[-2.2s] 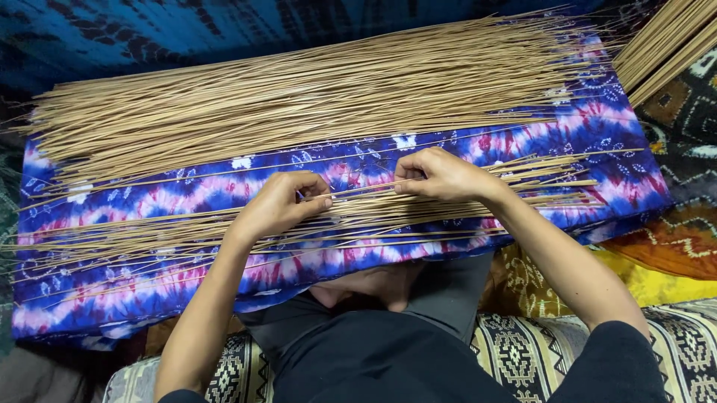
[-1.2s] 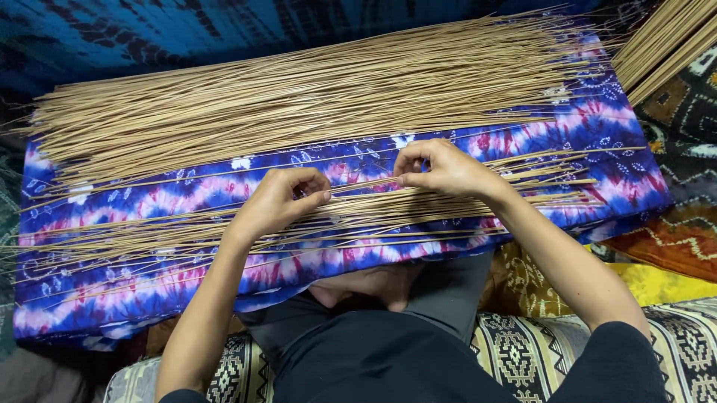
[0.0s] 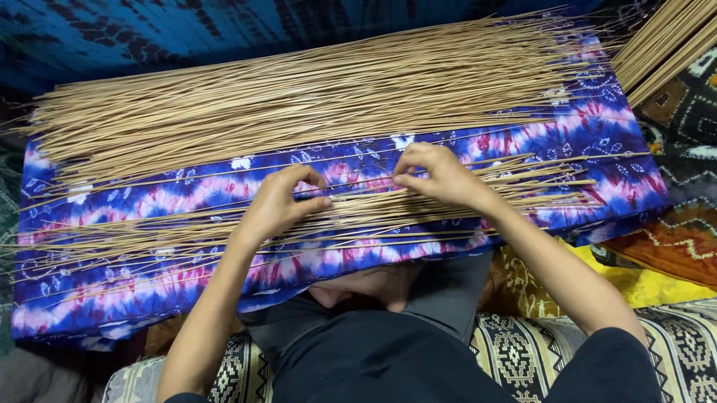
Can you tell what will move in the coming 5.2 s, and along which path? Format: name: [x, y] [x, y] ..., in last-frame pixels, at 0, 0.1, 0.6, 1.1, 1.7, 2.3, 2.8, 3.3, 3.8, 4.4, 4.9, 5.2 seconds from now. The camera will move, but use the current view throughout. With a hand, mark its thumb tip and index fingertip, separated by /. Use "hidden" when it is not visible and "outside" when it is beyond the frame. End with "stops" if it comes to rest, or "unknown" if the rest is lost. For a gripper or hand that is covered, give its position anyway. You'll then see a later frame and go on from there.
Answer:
thin tan reed stick: [305, 162] [305, 162] [305, 162] [305, 162] [305, 162] [333, 152] [388, 126] [404, 91] [308, 67] [258, 149] [261, 183] [271, 176]
left hand: [328, 206]/[321, 190] [336, 215]/[331, 177] [342, 234]/[344, 198] [343, 226]/[337, 203] [329, 157]/[334, 150] [332, 153]/[338, 145] [328, 144]/[333, 136] [326, 132]/[332, 122] [326, 95]/[335, 90] [292, 140]/[298, 132] [362, 162]/[365, 141] [337, 152]/[342, 146]
right hand: [397, 183]/[400, 180] [386, 188]/[387, 171] [384, 227]/[387, 193] [400, 173]/[403, 173] [416, 132]/[413, 129] [391, 135]/[385, 133] [397, 107]/[396, 111] [427, 62]/[421, 63] [344, 155]/[333, 142] [451, 145]/[444, 141] [388, 149]/[382, 145] [399, 132]/[398, 127]

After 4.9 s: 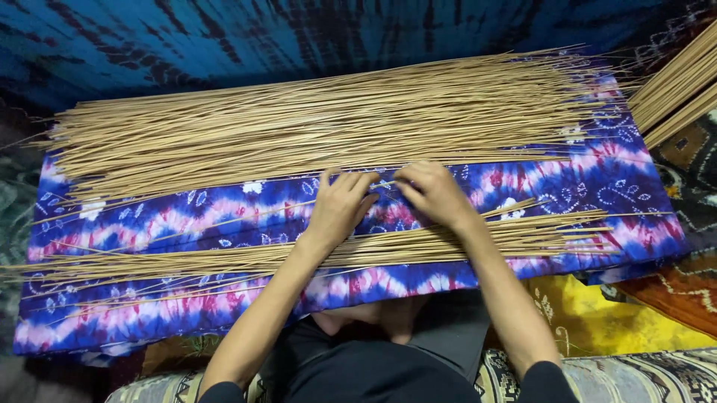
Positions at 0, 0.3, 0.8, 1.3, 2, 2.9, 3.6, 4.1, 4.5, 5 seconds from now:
thin tan reed stick: [271, 210] [281, 203] [289, 203] [289, 203] [303, 191] [333, 197] [386, 182] [357, 195] [393, 186] [367, 192]
left hand: [374, 197]/[378, 178] [350, 186]/[355, 181] [351, 187]/[355, 184] [356, 190]/[358, 190] [341, 186]/[343, 182] [356, 194]/[358, 191] [342, 192]/[344, 186] [360, 197]/[363, 192] [349, 197]/[352, 189] [359, 198]/[362, 193]
right hand: [400, 185]/[394, 180] [411, 169]/[410, 164] [387, 187]/[385, 171] [382, 190]/[382, 189] [403, 179]/[403, 176] [381, 192]/[379, 189] [395, 181]/[396, 181] [370, 195]/[369, 194] [374, 191]/[374, 188] [369, 196]/[369, 195]

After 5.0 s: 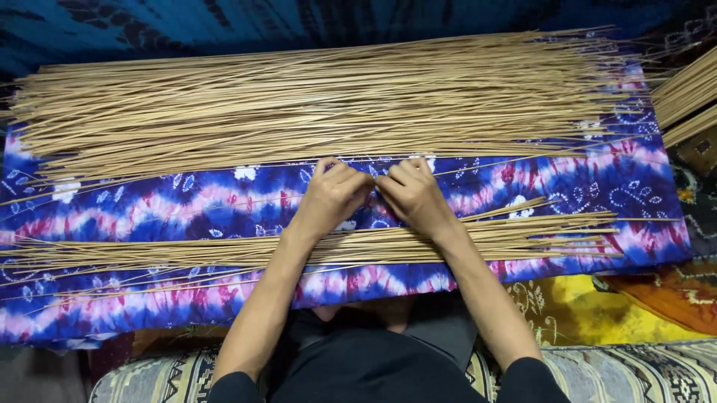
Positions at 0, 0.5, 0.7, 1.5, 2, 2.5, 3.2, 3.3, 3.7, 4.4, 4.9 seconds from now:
thin tan reed stick: [375, 181] [385, 177] [387, 164] [393, 179] [397, 179] [428, 175] [419, 181] [411, 180] [380, 173] [344, 176] [323, 184]
left hand: [366, 188]/[371, 183] [354, 187]/[360, 179] [313, 175]/[318, 166] [355, 184]/[359, 182] [327, 190]/[332, 184] [204, 197]/[206, 194] [376, 186]/[380, 176] [367, 182]/[372, 177] [304, 186]/[308, 177] [304, 185]/[310, 177] [362, 188]/[366, 181]
right hand: [377, 186]/[378, 185] [388, 181]/[387, 177] [419, 165]/[417, 163] [380, 183]/[380, 183] [385, 182]/[384, 182] [393, 177]/[394, 177] [380, 184]/[387, 188] [386, 182]/[389, 183] [397, 173]/[398, 174] [397, 174]/[400, 175] [383, 181]/[387, 183]

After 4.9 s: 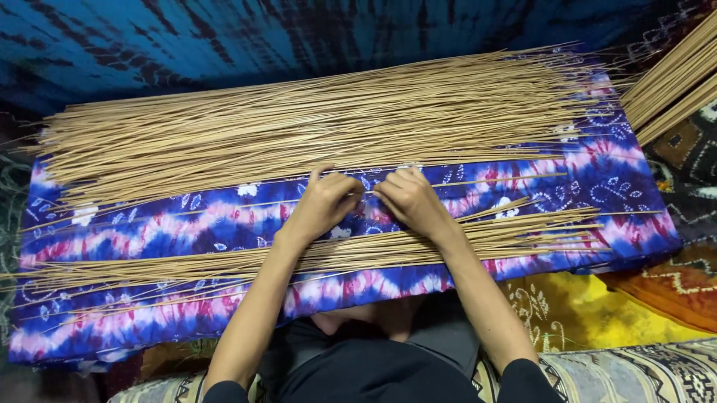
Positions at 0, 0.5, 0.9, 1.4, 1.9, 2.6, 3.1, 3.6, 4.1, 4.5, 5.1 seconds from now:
thin tan reed stick: [319, 198] [280, 207] [255, 212] [239, 219] [240, 212] [239, 217] [239, 217] [237, 209] [239, 210] [239, 202] [238, 196]
left hand: [356, 200]/[359, 194] [348, 206]/[351, 197] [343, 206]/[345, 198] [346, 204]/[349, 199] [336, 200]/[339, 194] [339, 198]/[340, 193] [338, 197]/[338, 192] [343, 196]/[344, 191] [345, 195]/[347, 192] [331, 193]/[334, 189] [329, 190]/[331, 186]
right hand: [376, 192]/[380, 195] [380, 194]/[384, 195] [393, 193]/[396, 194] [396, 189]/[401, 191] [427, 166]/[433, 171] [455, 151]/[442, 148] [430, 166]/[425, 165] [401, 180]/[403, 177] [396, 186]/[400, 186] [402, 182]/[407, 183] [407, 181]/[408, 179]

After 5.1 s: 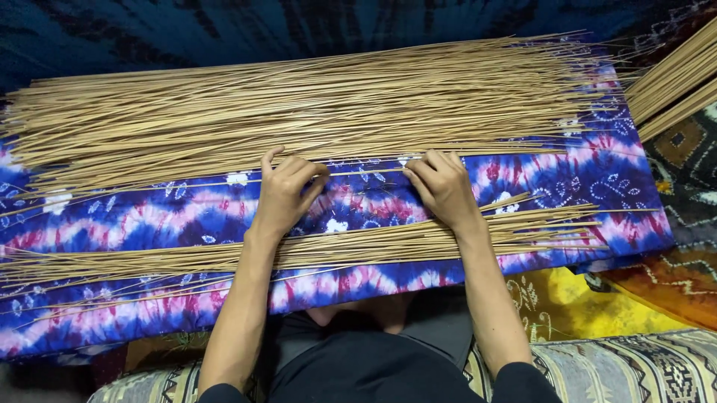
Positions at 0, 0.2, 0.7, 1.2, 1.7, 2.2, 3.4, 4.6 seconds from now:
thin tan reed stick: [230, 184] [246, 205] [280, 197] [271, 196] [246, 198] [253, 196] [258, 207] [313, 189]
left hand: [326, 179]/[329, 174] [354, 187]/[356, 184] [354, 190]/[356, 186] [346, 189]/[347, 184] [346, 185]/[348, 181] [322, 178]/[325, 174] [347, 190]/[349, 188] [341, 187]/[343, 183]
right hand: [407, 171]/[407, 169] [378, 183]/[380, 182] [374, 187]/[378, 187] [378, 182]/[384, 184] [391, 177]/[402, 177] [502, 135]/[487, 139] [420, 159]/[430, 159] [404, 178]/[406, 177]

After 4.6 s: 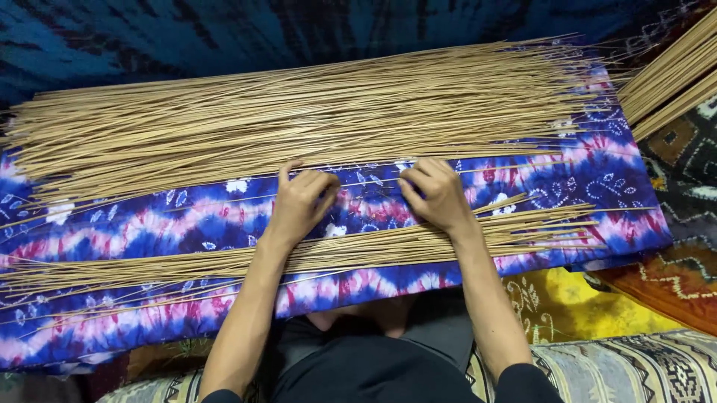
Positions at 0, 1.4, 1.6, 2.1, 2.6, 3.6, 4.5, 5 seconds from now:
thin tan reed stick: [308, 193] [334, 190] [381, 187] [395, 176] [372, 173] [387, 186] hidden hidden
left hand: [336, 190]/[338, 186] [337, 195]/[339, 189] [348, 197]/[349, 191] [240, 204]/[241, 201] [156, 182]/[154, 175] [263, 213]/[268, 208] [265, 254]/[267, 252] [327, 240]/[330, 238]
right hand: [399, 180]/[401, 179] [385, 187]/[383, 185] [370, 195]/[369, 193] [391, 180]/[390, 179] [388, 177]/[388, 175] [414, 184]/[414, 182] [489, 221]/[491, 218] [488, 219]/[494, 214]

